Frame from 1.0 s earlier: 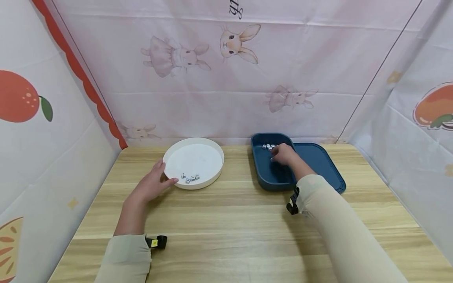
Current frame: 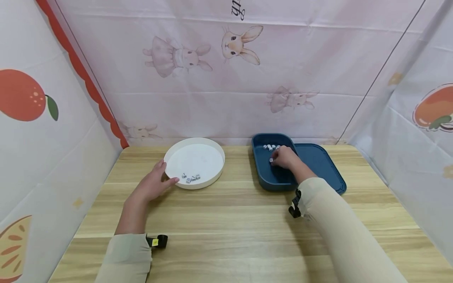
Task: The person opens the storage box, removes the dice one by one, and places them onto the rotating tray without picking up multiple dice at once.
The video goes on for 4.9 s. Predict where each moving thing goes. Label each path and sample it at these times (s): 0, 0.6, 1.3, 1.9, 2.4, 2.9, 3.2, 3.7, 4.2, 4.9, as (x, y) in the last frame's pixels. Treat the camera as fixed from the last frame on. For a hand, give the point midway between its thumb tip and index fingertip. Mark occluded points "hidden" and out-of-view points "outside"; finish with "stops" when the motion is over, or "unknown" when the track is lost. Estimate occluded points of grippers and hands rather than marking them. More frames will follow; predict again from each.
small white die: (271, 160) (258, 146) (222, 152) (204, 165) (200, 169) stops
right hand: (267, 161) (253, 148) (218, 155) (200, 166) (200, 166) (206, 162) (226, 149) (264, 140) (269, 146) (267, 152)

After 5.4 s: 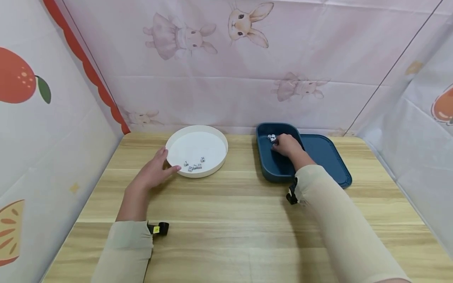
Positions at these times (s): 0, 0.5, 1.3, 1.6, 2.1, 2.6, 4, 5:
small white die: hidden hidden (267, 141) (257, 134) (231, 139) (212, 152) (204, 166) (204, 166)
right hand: (270, 147) (271, 149) (262, 141) (252, 134) (226, 140) (207, 153) (224, 146) (276, 149)

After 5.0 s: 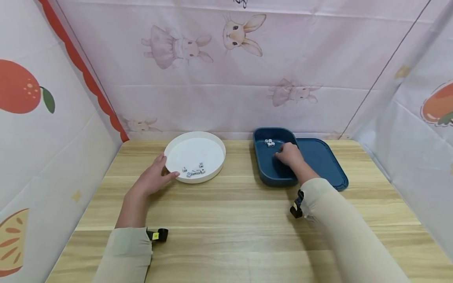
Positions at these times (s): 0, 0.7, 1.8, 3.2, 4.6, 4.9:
small white die: (276, 155) (274, 156) (250, 141) (193, 167) stops
right hand: (273, 152) (269, 157) (244, 143) (196, 164) (269, 145) (268, 152)

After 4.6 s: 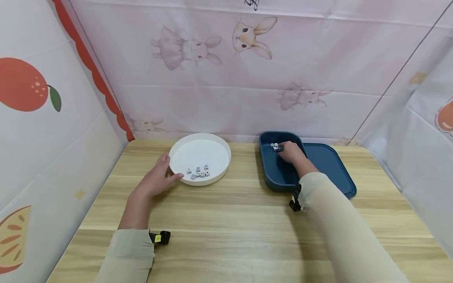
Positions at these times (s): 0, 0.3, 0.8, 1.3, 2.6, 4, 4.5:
small white die: (278, 149) (277, 154) (270, 149) (243, 149) (213, 172) stops
small white die: (275, 149) (275, 149) (275, 149) (275, 149) (275, 149) (275, 148) (262, 148)
right hand: (276, 149) (274, 156) (266, 150) (241, 148) (215, 164) (272, 152) (272, 156)

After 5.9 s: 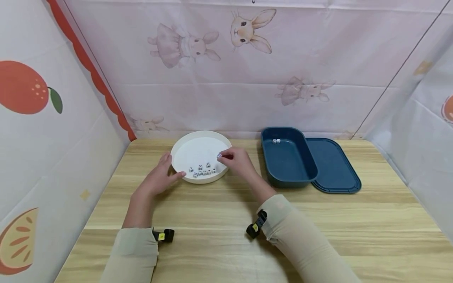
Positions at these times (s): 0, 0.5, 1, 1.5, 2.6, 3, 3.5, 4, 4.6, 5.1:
small white die: (275, 141) (275, 141) (275, 141) hidden (273, 150) (273, 151) (266, 138) (251, 135) (225, 154) (220, 156)
right hand: (215, 157) (212, 160) (216, 157) (254, 132) (270, 149) (269, 150) (262, 139) (246, 136) (222, 154) (215, 157)

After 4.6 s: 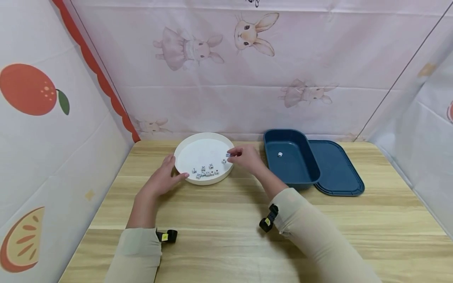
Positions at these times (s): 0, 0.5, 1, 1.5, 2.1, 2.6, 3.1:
small white die: (228, 155) (222, 157) (216, 163) stops
small white die: (280, 154) (280, 154) (280, 154) (280, 156) (280, 157) (269, 144) (232, 154)
right hand: (224, 156) (218, 158) (219, 160) (252, 144) (274, 157) (265, 145) (228, 156)

